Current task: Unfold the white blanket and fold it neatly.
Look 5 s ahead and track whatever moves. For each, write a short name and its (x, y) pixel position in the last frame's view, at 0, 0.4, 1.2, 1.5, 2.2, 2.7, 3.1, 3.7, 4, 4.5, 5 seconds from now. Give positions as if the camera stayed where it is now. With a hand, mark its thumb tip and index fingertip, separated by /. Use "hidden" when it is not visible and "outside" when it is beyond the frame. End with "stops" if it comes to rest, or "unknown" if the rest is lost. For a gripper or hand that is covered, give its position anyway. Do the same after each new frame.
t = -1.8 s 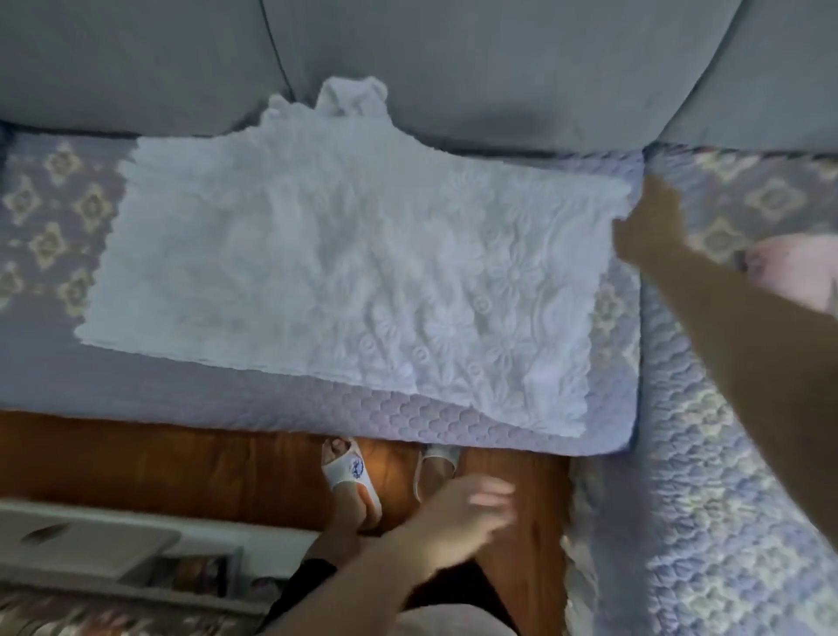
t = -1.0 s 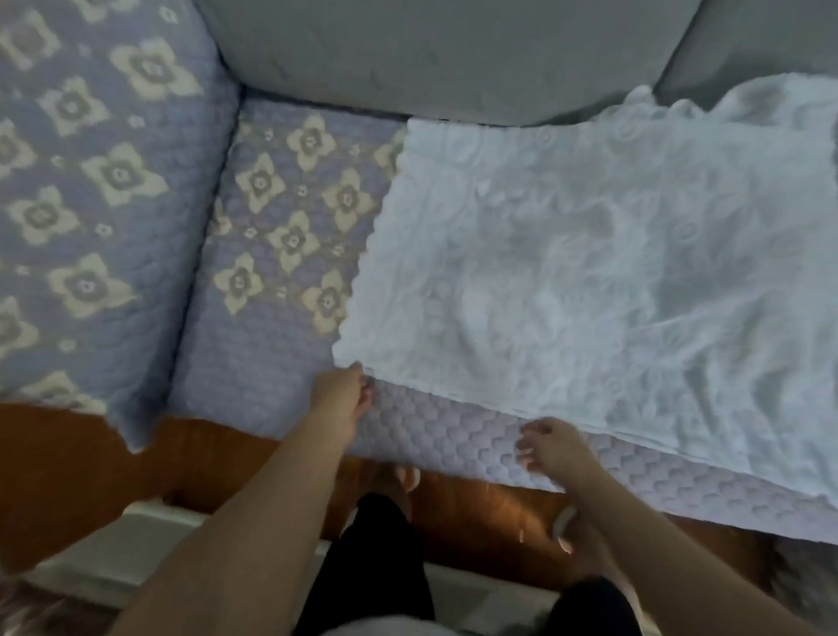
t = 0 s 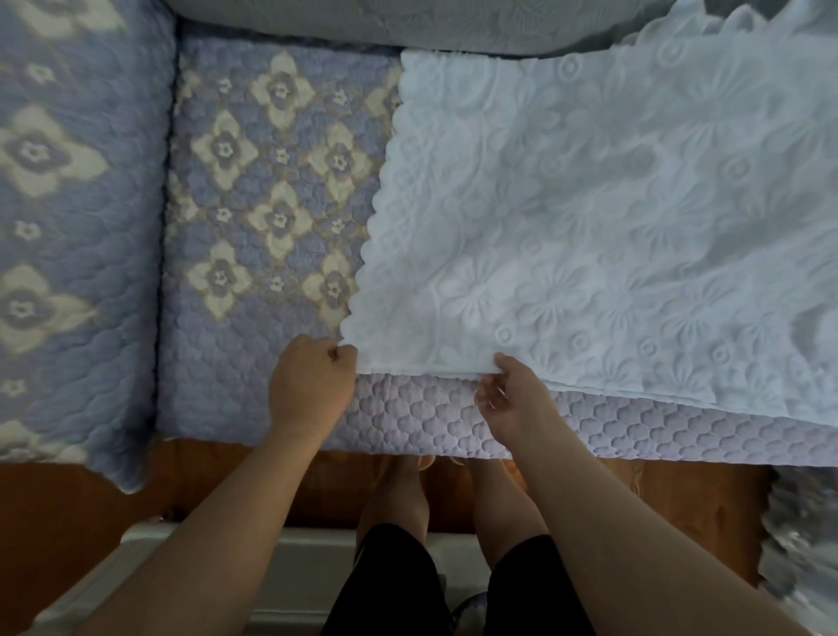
white embossed blanket: (668, 223) (659, 218) (660, 217) (657, 213) (660, 212) (657, 215) (655, 215) (658, 214) (657, 217) (638, 206) (626, 201)
left hand: (338, 347)/(331, 378) (389, 358)/(385, 361) (397, 435)/(412, 392) (388, 394)/(400, 361) (370, 380)/(385, 366) (357, 375)/(367, 377) (362, 398)/(378, 391) (354, 401)/(364, 396) (424, 406)/(435, 390) (444, 401)/(439, 387) (478, 399)/(497, 383)
right hand: (486, 359)/(489, 362) (489, 354)/(493, 365) (476, 426)/(457, 404) (473, 412)/(461, 382) (496, 417)/(471, 388) (481, 383)/(462, 378) (495, 380)/(476, 373) (492, 389)/(473, 379) (499, 390)/(481, 373) (596, 406)/(579, 389) (628, 402)/(611, 377)

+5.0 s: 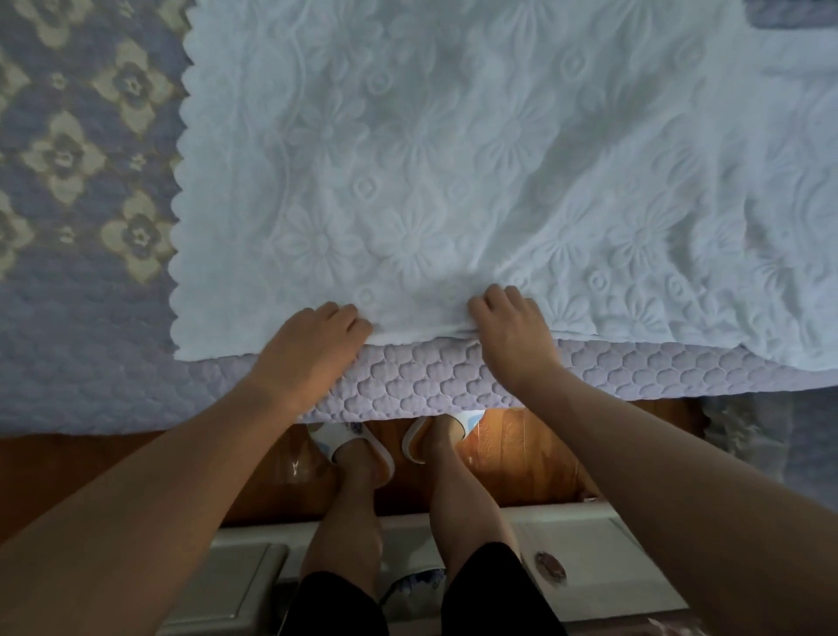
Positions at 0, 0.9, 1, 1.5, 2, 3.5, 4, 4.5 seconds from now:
white embossed blanket: (511, 138) (500, 145) (495, 149) (486, 147) stops
left hand: (329, 352)/(351, 334) (432, 349)/(438, 345) (435, 342)/(438, 340) (427, 348)/(444, 335) (435, 355)/(440, 340) (577, 351)/(575, 341) (610, 337)/(565, 341) (607, 360)/(606, 323)
right hand: (505, 344)/(484, 317) (549, 345)/(534, 332) (550, 345)/(533, 336) (543, 343)/(529, 332) (616, 349)/(599, 325) (642, 355)/(657, 329) (694, 346)/(677, 330) (706, 344)/(698, 331)

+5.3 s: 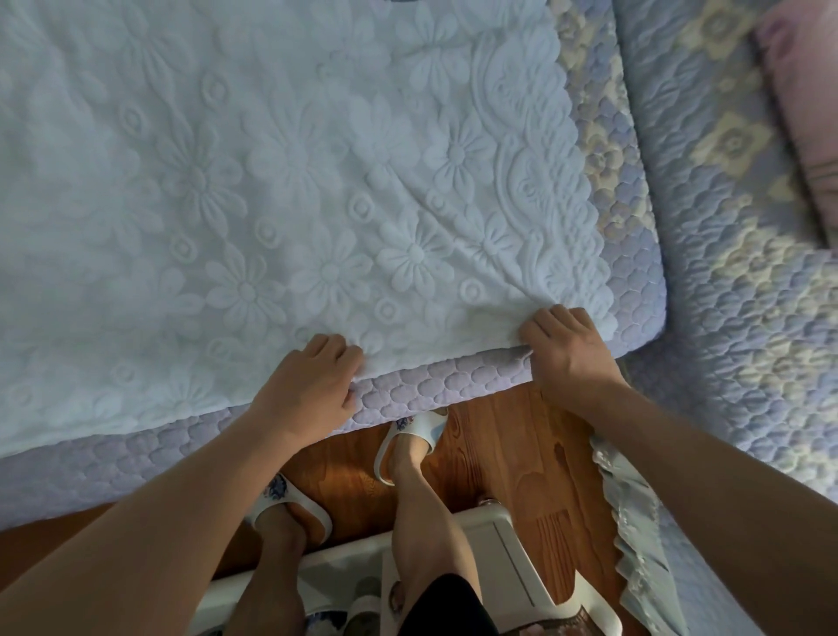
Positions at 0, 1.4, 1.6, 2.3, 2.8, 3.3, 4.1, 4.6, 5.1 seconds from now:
white embossed blanket: (223, 184) (341, 270) (341, 256) (287, 214) (287, 214) (253, 188) (253, 208) (333, 223) (307, 204)
left hand: (336, 400)/(339, 376) (522, 11)/outside (533, 9)/(543, 4) (455, 254)/(463, 202) outside outside outside (157, 282)/(128, 311) outside
right hand: (556, 345)/(536, 343) (613, 260)/(612, 280) (619, 262)/(613, 291) (623, 271)/(652, 257) (100, 373)/(97, 356) outside outside (555, 304)/(556, 316) (625, 115)/(643, 84)

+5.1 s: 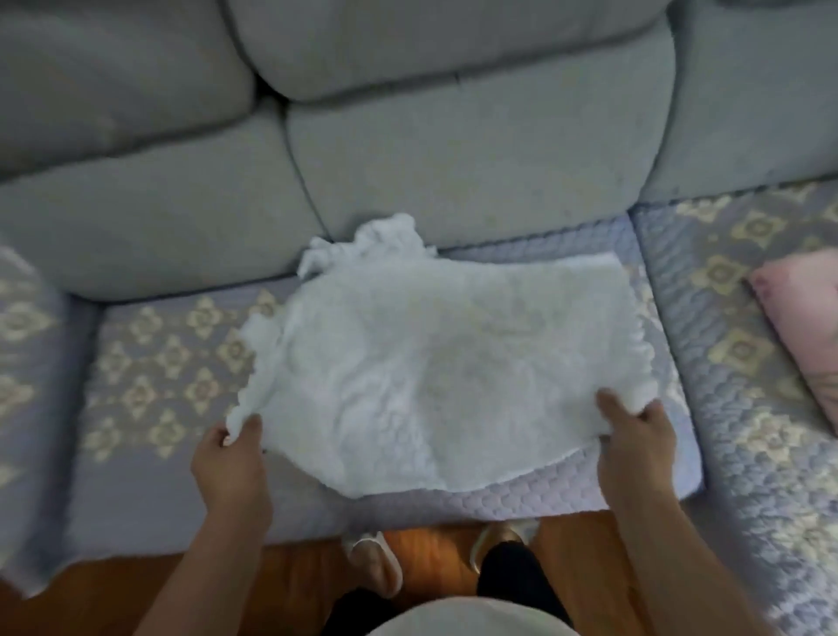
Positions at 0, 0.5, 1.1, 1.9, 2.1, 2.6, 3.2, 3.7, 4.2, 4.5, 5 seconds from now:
white embossed blanket: (439, 367) (323, 375) (307, 404) (276, 462) (270, 416) (246, 320) (311, 214) (272, 222) (200, 208) (206, 236) (280, 333)
left hand: (254, 416)/(257, 428) (16, 491)/(45, 471) outside outside outside unknown
right hand: (593, 396)/(602, 382) (24, 489)/(8, 487) outside outside outside outside (129, 447)/(201, 391) (201, 396)/(203, 393) (73, 392)/(134, 382) (186, 380)/(222, 374) (339, 369)/(328, 354)

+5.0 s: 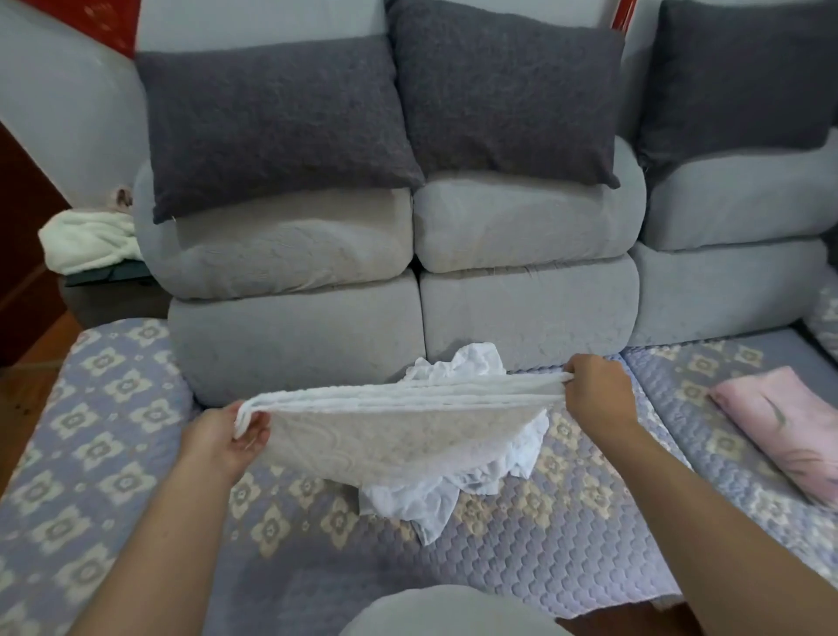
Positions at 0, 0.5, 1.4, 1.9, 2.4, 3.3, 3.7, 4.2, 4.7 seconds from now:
white embossed blanket: (406, 426) (440, 530) (658, 362) (669, 457) (700, 547) (689, 564) (716, 569) (711, 427) (682, 374)
left hand: (242, 413)/(257, 404) (299, 611)/(314, 605) (533, 324)/(550, 296) (576, 438)/(603, 434) (629, 536)/(634, 528) (606, 554)/(597, 559) (638, 550)/(628, 536) (660, 326)/(673, 321) (636, 402)/(635, 383)
right hand: (586, 386)/(572, 383) (611, 532)/(605, 526) outside outside outside outside outside outside outside

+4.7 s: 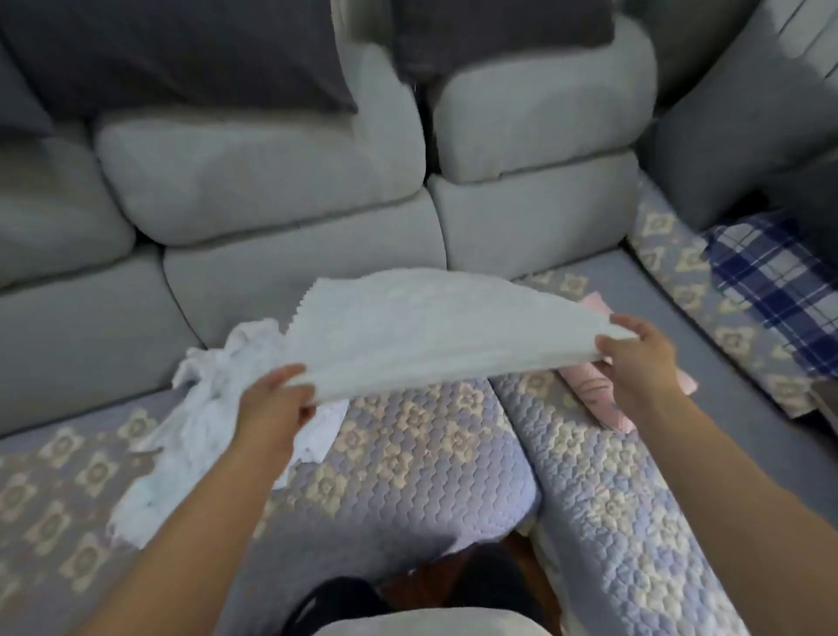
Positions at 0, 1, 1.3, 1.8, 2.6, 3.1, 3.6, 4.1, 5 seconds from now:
white embossed blanket: (432, 328) (465, 421) (465, 421) (465, 421) (402, 415) (398, 412) (399, 406) (394, 413) (394, 415)
crumpled white garment: (216, 413) (242, 412) (174, 420) (162, 425) (162, 425) (162, 425) (162, 425) (162, 425) hidden
left hand: (310, 387)/(310, 364) (353, 419)/(361, 392) (276, 437)/(270, 420) (343, 385)/(336, 386) (295, 348)/(286, 357) (293, 351)/(284, 358) (330, 477)/(324, 500) (361, 468)/(347, 459) (417, 514)/(407, 508)
right hand: (599, 339)/(610, 316) (468, 428)/(460, 411) (412, 422)/(407, 407) (404, 399)/(396, 383) (418, 328)/(429, 322) (441, 303)/(449, 308) (493, 408)/(507, 417) (461, 413)/(467, 395) (439, 528)/(433, 523)

